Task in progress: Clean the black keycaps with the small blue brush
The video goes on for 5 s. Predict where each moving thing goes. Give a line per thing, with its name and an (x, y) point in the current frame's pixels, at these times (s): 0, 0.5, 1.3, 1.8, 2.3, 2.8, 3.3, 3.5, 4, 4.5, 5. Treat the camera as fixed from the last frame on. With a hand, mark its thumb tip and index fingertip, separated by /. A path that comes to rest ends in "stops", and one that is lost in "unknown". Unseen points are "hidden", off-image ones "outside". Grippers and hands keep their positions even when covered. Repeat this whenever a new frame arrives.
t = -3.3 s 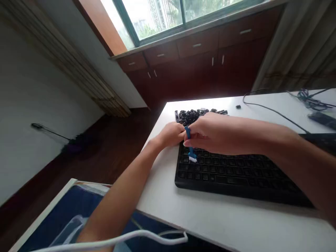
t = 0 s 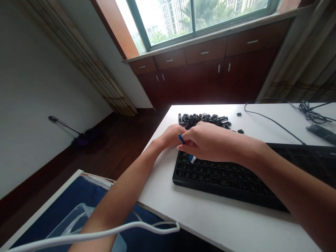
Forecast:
small blue brush: (186, 149) (188, 142) (178, 143) (175, 144) (181, 151) (183, 146) (183, 145) (182, 148) (182, 145) (188, 150) (188, 144)
right hand: (181, 148)/(192, 151) (183, 139)/(196, 145) (176, 143)/(182, 148) (173, 147)/(181, 151) (179, 151)/(191, 156) (179, 148)/(189, 152) (180, 146)/(192, 152) (179, 150)/(188, 155) (180, 148)/(188, 155) (180, 146)/(192, 153) (183, 141)/(193, 148)

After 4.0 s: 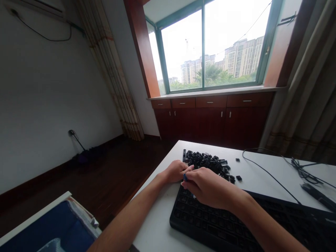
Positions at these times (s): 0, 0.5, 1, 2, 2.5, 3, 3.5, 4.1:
small blue brush: (186, 181) (191, 186) (191, 181) (191, 182) (194, 183) (192, 186) (188, 188) (187, 189)
left hand: (193, 168)/(182, 177) (192, 171)/(183, 179) (190, 175)/(185, 179) (193, 170)/(184, 178) (193, 172)/(183, 178) (193, 173)/(184, 179) (193, 173)/(184, 179) (195, 169)/(184, 180)
right hand: (185, 183)/(190, 191) (185, 181)/(193, 191) (188, 177)/(195, 185) (190, 182)/(198, 192) (190, 181)/(200, 191) (188, 181)/(190, 189) (186, 183)/(186, 190) (184, 191)/(192, 198)

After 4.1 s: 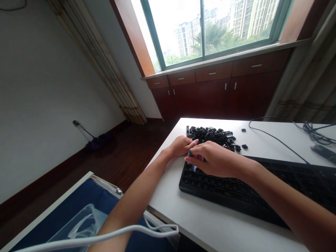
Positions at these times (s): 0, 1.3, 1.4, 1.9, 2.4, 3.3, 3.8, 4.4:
left hand: (198, 142)/(189, 153) (195, 149)/(190, 153) (195, 148)/(190, 153) (195, 146)/(190, 153) (195, 145)/(190, 153) (195, 146)/(191, 153) (196, 145)/(189, 153) (198, 144)/(187, 151)

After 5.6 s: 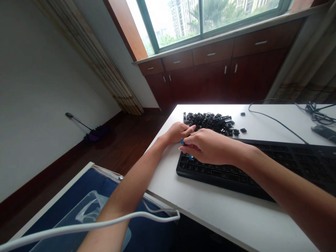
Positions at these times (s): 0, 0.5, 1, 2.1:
small blue brush: (186, 149) (187, 147) (191, 145) (195, 139)
right hand: (184, 149)/(197, 153) (184, 144)/(188, 151) (190, 146)/(190, 150) (195, 137)/(191, 137)

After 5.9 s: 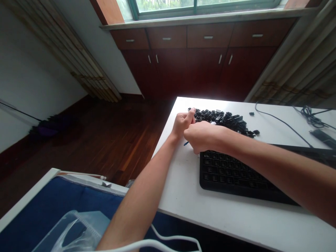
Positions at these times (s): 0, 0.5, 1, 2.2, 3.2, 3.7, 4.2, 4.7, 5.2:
small blue brush: (187, 143) (188, 143) (190, 143) (220, 148) (248, 142) (235, 135) (215, 152) (222, 155) (228, 146)
small thin metal wire: (196, 162) (196, 162) (196, 157) (208, 158) hidden hidden hidden hidden hidden
left hand: (196, 108)/(192, 126) (196, 109)/(192, 127) (198, 110)/(189, 125) (200, 111)/(197, 130) (201, 111)/(198, 131) (205, 114)/(199, 132) (211, 128)/(198, 138) (212, 129)/(198, 139) (205, 132)/(199, 139)

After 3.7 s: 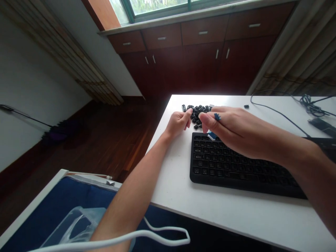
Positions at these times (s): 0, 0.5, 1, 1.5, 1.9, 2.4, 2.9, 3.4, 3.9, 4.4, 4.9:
small blue brush: (215, 126) (200, 145) (205, 148) (210, 138) (203, 146) (205, 140) (211, 129) (211, 118) (205, 138) (206, 140) (206, 148)
left hand: (192, 109)/(189, 128) (201, 122)/(189, 134) (202, 124)/(189, 134) (197, 128)/(191, 135) (201, 125)/(190, 135) (199, 128)/(191, 136) (200, 124)/(193, 134) (200, 120)/(192, 133) (200, 119)/(191, 133) (202, 121)/(192, 135) (201, 124)/(190, 135)
right hand: (204, 124)/(205, 135) (194, 146)/(209, 156) (199, 144)/(213, 155) (201, 135)/(211, 147) (196, 141)/(206, 153) (197, 137)/(205, 149) (204, 126)/(210, 136) (209, 121)/(211, 128) (201, 137)/(212, 146) (204, 138)/(215, 146) (205, 146)/(217, 150)

